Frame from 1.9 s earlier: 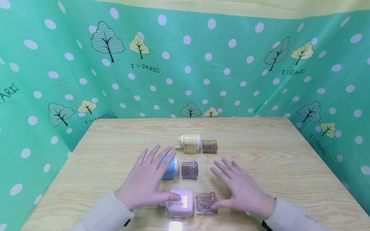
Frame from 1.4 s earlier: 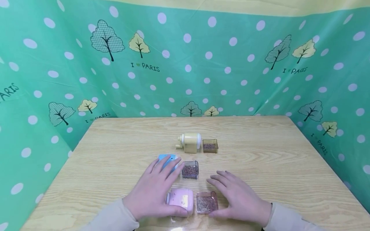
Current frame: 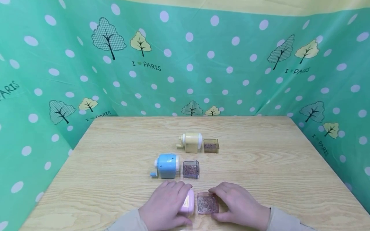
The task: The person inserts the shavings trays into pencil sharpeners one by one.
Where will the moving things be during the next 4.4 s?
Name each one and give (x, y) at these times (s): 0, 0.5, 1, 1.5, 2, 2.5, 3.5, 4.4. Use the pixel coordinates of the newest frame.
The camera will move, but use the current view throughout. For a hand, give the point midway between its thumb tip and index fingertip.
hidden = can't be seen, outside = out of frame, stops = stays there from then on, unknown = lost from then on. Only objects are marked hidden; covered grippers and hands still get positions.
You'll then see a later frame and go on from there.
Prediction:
translucent pink shavings tray: (208, 203) (206, 203) (205, 204) (202, 205) (201, 205) (200, 205) stops
right hand: (208, 205) (206, 206) (205, 207) (201, 208) (198, 208) (197, 208) (201, 208) (197, 206)

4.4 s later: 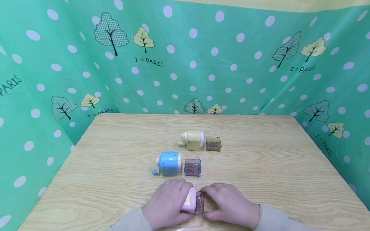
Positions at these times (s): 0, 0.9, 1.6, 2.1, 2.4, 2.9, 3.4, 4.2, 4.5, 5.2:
left hand: (190, 204) (190, 204) (190, 205) (191, 205) (191, 205) (191, 205) (192, 204) (186, 187) (183, 174) (176, 159)
right hand: (199, 205) (196, 204) (193, 205) (192, 208) (192, 208) (191, 207) (192, 203) (193, 179) (195, 169) (196, 163)

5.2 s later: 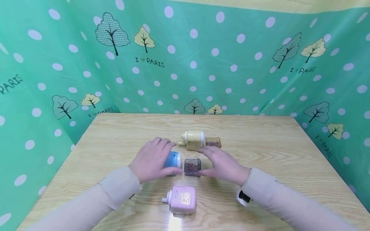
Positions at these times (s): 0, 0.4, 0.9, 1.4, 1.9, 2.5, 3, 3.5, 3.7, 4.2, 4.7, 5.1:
left hand: (176, 158) (175, 158) (176, 160) (177, 162) (176, 163) stops
right hand: (196, 163) (196, 165) (195, 168) (195, 167) (195, 168) (194, 168) (193, 167) (190, 168) (189, 168) stops

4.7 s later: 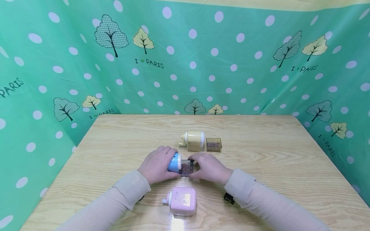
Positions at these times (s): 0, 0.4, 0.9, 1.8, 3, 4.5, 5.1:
right hand: (186, 169) (186, 169) (185, 169) (186, 168) (183, 169) (178, 169) (177, 169)

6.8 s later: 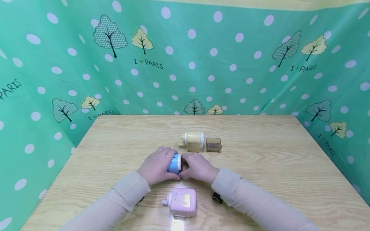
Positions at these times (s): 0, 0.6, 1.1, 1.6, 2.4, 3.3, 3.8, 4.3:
left hand: (176, 167) (176, 167) (176, 167) (179, 164) (192, 148) (197, 133) (196, 133) (194, 135)
right hand: (177, 172) (176, 171) (176, 169) (180, 162) (194, 140) (209, 132) (212, 140) (214, 143)

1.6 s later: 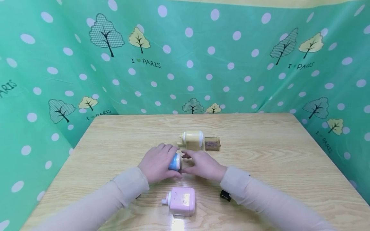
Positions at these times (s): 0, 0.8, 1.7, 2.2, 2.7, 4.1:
left hand: (177, 164) (191, 147) (195, 132) (194, 133) (193, 134) (193, 139)
right hand: (179, 161) (192, 139) (208, 131) (210, 139) (212, 141) (211, 144)

